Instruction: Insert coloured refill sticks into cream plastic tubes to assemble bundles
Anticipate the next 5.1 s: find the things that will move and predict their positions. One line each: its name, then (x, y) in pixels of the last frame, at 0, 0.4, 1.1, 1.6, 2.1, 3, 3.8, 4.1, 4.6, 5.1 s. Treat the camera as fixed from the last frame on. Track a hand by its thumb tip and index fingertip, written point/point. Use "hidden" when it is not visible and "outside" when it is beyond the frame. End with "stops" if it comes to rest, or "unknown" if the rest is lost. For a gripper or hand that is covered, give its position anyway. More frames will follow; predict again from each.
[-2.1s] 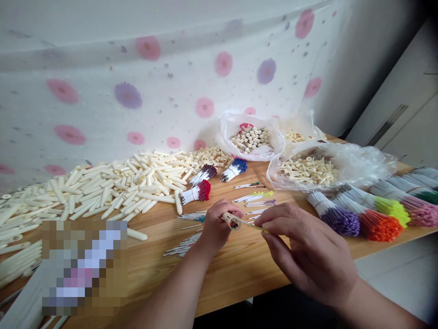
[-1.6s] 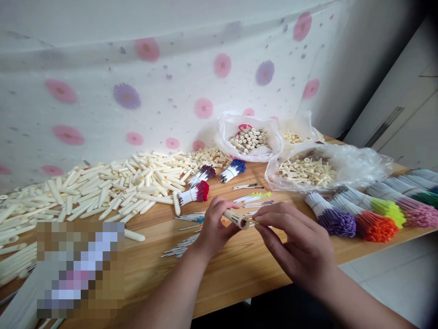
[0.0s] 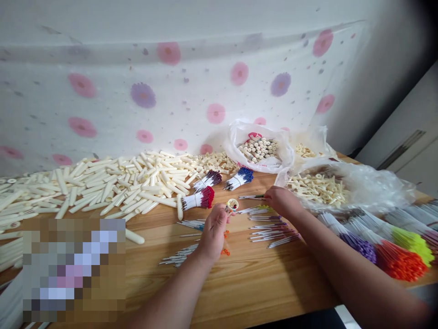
cream slotted pen tube: (231, 207) (235, 214) (246, 232) (240, 229) (236, 227) (233, 231) (250, 228) (248, 224) (234, 208) (234, 211)
dark-tipped refill: (253, 197) (253, 198) (263, 237) (258, 228) (260, 232) hidden (271, 240) hidden hidden hidden
left hand: (223, 212)/(233, 216) (225, 215)/(235, 220) (255, 239)/(249, 242) (253, 234)/(247, 243) (254, 233)/(251, 245) (248, 226)/(246, 232) (250, 235)/(251, 221) (249, 231)/(245, 217) (226, 212)/(234, 214) (225, 214)/(234, 220)
right hand: (267, 199)/(266, 201) (266, 199)/(266, 202) (268, 230)/(264, 239) (263, 230)/(255, 221) (259, 231)/(254, 224) (282, 270)/(276, 269) (271, 235)/(268, 237) (266, 233)/(260, 234) (267, 194)/(261, 194) (266, 198)/(262, 200)

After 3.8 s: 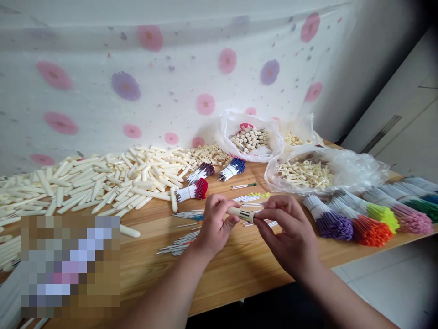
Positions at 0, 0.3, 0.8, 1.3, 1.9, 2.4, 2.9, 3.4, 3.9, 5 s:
cream slotted pen tube: (240, 213) (238, 209) (225, 196) (225, 199) (226, 199) (231, 221) (230, 217) (221, 215) (223, 217) (237, 208)
green-tipped refill: (244, 186) (244, 186) (243, 185) (244, 189) (248, 176) (245, 215) (246, 210) (293, 232) (240, 225) hidden
left hand: (239, 218)/(241, 207) (239, 215)/(236, 204) (217, 199)/(226, 202) (216, 202)/(225, 207) (218, 203)/(228, 205) (246, 223)/(242, 227) (244, 219)/(241, 227) (236, 209)/(233, 214) (235, 210)/(233, 215) (237, 212)/(235, 203)
right hand: (259, 216)/(256, 218) (254, 216)/(249, 217) (258, 182)/(252, 183) (257, 186)/(253, 188) (260, 180)/(258, 182) (256, 213)/(251, 219) (251, 214)/(244, 208) (304, 241)/(301, 233) (250, 234)/(242, 239) (260, 217)/(251, 214)

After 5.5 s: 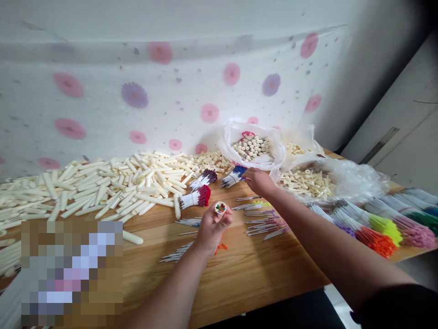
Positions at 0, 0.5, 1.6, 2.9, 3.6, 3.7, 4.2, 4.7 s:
cream slotted pen tube: (220, 209) (217, 212) (215, 212) (217, 219) (225, 223) (229, 222) (236, 221) (238, 214)
blue-tipped refill: hidden hidden (245, 189) (265, 216) (241, 234) (244, 231) (251, 227) hidden
left hand: (230, 215)/(229, 215) (229, 211)/(226, 218) (228, 208)/(227, 213) (234, 212)/(235, 218) (235, 215)/(232, 220) (237, 218)/(232, 218) (234, 224)/(236, 212) (234, 218)/(231, 209)
right hand: (246, 179)/(242, 179) (239, 178)/(238, 178) (257, 186)/(249, 192) (277, 223)/(277, 220) (256, 242)/(249, 244) (253, 236)/(245, 236) (258, 224)/(255, 225) (254, 223)/(246, 218)

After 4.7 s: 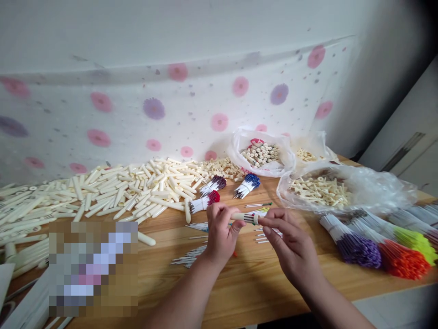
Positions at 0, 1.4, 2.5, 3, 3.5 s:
cream slotted pen tube: (248, 218) (234, 213) (234, 221) stops
left hand: (244, 222)/(240, 213) (245, 226)/(241, 227) (249, 222)/(235, 232) stops
right hand: (265, 227)/(256, 221) (286, 304)/(267, 290) (319, 192)/(310, 192) (320, 182)/(316, 187) (290, 183)/(293, 184)

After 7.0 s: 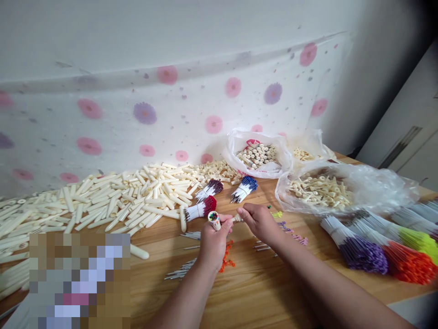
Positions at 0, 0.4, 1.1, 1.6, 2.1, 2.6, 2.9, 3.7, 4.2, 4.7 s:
cream slotted pen tube: (214, 220) (210, 219) (212, 218) (211, 218) (218, 216) (223, 220) (225, 221) (220, 214) (231, 224) (229, 230)
cream pen end cap: (236, 218) (234, 216) (235, 217) (234, 218) (236, 219) (236, 220) (235, 219) (257, 185) (253, 208) (237, 224)
left hand: (232, 220)/(233, 218) (229, 218)/(230, 217) (229, 218)/(230, 216) (229, 218)/(230, 217) (238, 219)/(236, 226) (235, 221)/(232, 228) (235, 220)/(232, 228) (231, 215)/(227, 224) (238, 222)/(233, 234) (235, 228)/(230, 237)
right hand: (238, 209)/(246, 221) (237, 212)/(242, 218) (238, 211)/(244, 221) (238, 212)/(243, 219) (237, 215)/(241, 219) (237, 214)/(241, 218) (237, 213)/(240, 219) (261, 178)/(263, 183) (259, 207)/(260, 207) (244, 226)/(242, 225)

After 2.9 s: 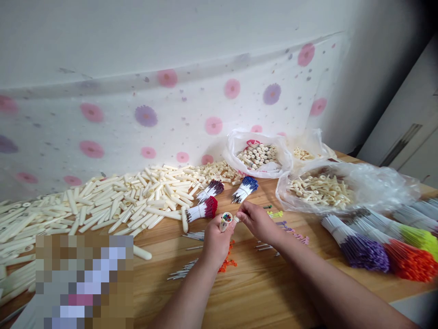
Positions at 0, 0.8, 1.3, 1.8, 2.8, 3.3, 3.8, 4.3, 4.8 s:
cream slotted pen tube: (226, 221) (221, 215) (232, 224) (230, 230) (233, 224) (233, 221) (228, 217) stops
cream pen end cap: (236, 219) (257, 185) (253, 208) (238, 223) (243, 222) (242, 215) (227, 195) (230, 197) (230, 197)
left hand: (236, 220)/(233, 228) (232, 215)/(228, 225) (239, 222)/(234, 234) (236, 228)/(231, 237) (236, 229)/(237, 225) (237, 223)/(232, 230) (230, 213)/(236, 219) (229, 214)/(237, 221) (230, 215)/(234, 227)
right hand: (238, 213)/(241, 218) (260, 178)/(263, 183) (259, 207)/(260, 207) (244, 225)/(242, 224) (250, 229)/(245, 224) (246, 215)/(246, 218) (241, 208)/(234, 197) (241, 208)/(233, 196) (239, 218)/(228, 209)

